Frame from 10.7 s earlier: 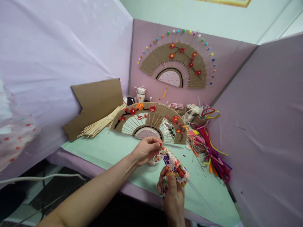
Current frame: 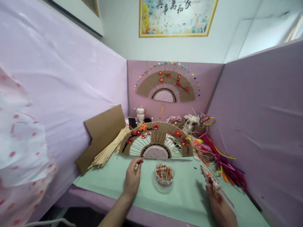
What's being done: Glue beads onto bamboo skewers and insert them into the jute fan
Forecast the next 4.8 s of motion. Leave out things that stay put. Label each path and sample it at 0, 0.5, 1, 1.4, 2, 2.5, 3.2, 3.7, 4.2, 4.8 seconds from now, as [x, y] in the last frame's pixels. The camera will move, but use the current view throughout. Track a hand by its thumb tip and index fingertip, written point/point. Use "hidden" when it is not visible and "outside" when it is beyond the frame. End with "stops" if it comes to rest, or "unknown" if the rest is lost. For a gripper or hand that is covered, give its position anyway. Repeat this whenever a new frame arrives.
floral patterned hot glue gun: [212, 185] [211, 182] [213, 183] [215, 185] [216, 185] [217, 185] stops
left hand: [140, 163]/[143, 161] [140, 167]/[139, 172] [141, 162]/[144, 159] [159, 158]/[161, 158] [168, 163]/[169, 164] [166, 162]/[165, 168] [164, 164]/[164, 165] [166, 167]/[163, 168] [167, 168]/[164, 169] [167, 167]/[167, 167]
right hand: [207, 184]/[207, 182] [208, 184]/[206, 186] [209, 187]/[208, 184] [209, 189]/[209, 186] [210, 188]/[211, 186] [212, 188]/[209, 185] [213, 190]/[211, 187] stops

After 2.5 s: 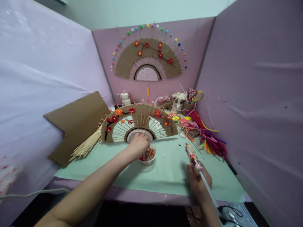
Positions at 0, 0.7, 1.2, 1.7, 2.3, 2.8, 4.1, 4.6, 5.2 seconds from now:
floral patterned hot glue gun: [194, 160] [196, 161] [196, 162] [195, 161] [195, 161] [195, 161] [177, 160] [186, 157] [187, 157]
small red bead: hidden hidden hidden hidden [149, 147] [145, 146] [102, 127] [103, 114] [104, 114]
left hand: [147, 145]/[146, 151] [145, 147]/[145, 148] [148, 150]/[145, 151] [149, 150]/[146, 152] [147, 150]/[147, 150] [145, 147]/[143, 145] [103, 128]/[103, 127] [103, 116]/[103, 115] [102, 116]/[104, 115]
right hand: [188, 163]/[189, 160] [189, 165]/[191, 162] [189, 165]/[191, 162] [189, 165]/[191, 161] [188, 166]/[190, 163] [188, 164]/[190, 164] [168, 167]/[170, 170] [179, 159]/[181, 165] [179, 161]/[182, 173]

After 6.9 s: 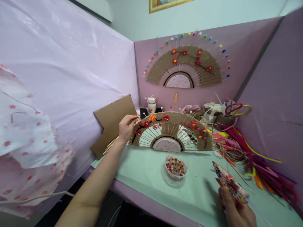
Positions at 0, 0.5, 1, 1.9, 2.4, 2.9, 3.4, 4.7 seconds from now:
floral patterned hot glue gun: [230, 183] [230, 184] [230, 184] [231, 184] [230, 184] [223, 183] hidden [208, 169]
small red bead: [138, 117] [138, 116] [139, 116] [139, 116] [129, 116] [131, 117] [134, 118] [138, 116]
left hand: [137, 119]/[139, 118] [137, 119]/[139, 118] [138, 119]/[139, 117] [138, 118]/[139, 117] [129, 117]/[128, 116] unknown
right hand: [219, 186]/[221, 202] [219, 185]/[221, 203] [220, 186]/[221, 204] [220, 186]/[222, 204] [221, 186]/[222, 199] [226, 188]/[233, 180] [156, 114]/[155, 107] [154, 114]/[152, 106]

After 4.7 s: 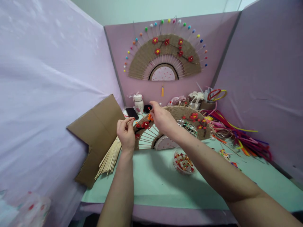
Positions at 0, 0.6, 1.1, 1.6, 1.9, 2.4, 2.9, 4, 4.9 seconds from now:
left hand: [133, 119]/[134, 119] [133, 119]/[134, 118] [133, 120]/[134, 118] [133, 119]/[134, 118] [133, 120]/[134, 118] [132, 120]/[132, 117] [132, 120]/[132, 118] [194, 177]/[201, 173] [248, 189]/[227, 185]
right hand: [153, 113]/[148, 104] [154, 113]/[148, 103] [154, 113]/[148, 103] [154, 113]/[148, 104] [154, 113]/[148, 103] [154, 113]/[149, 103] [154, 113]/[148, 103] [205, 192]/[197, 190] [237, 190]/[231, 186]

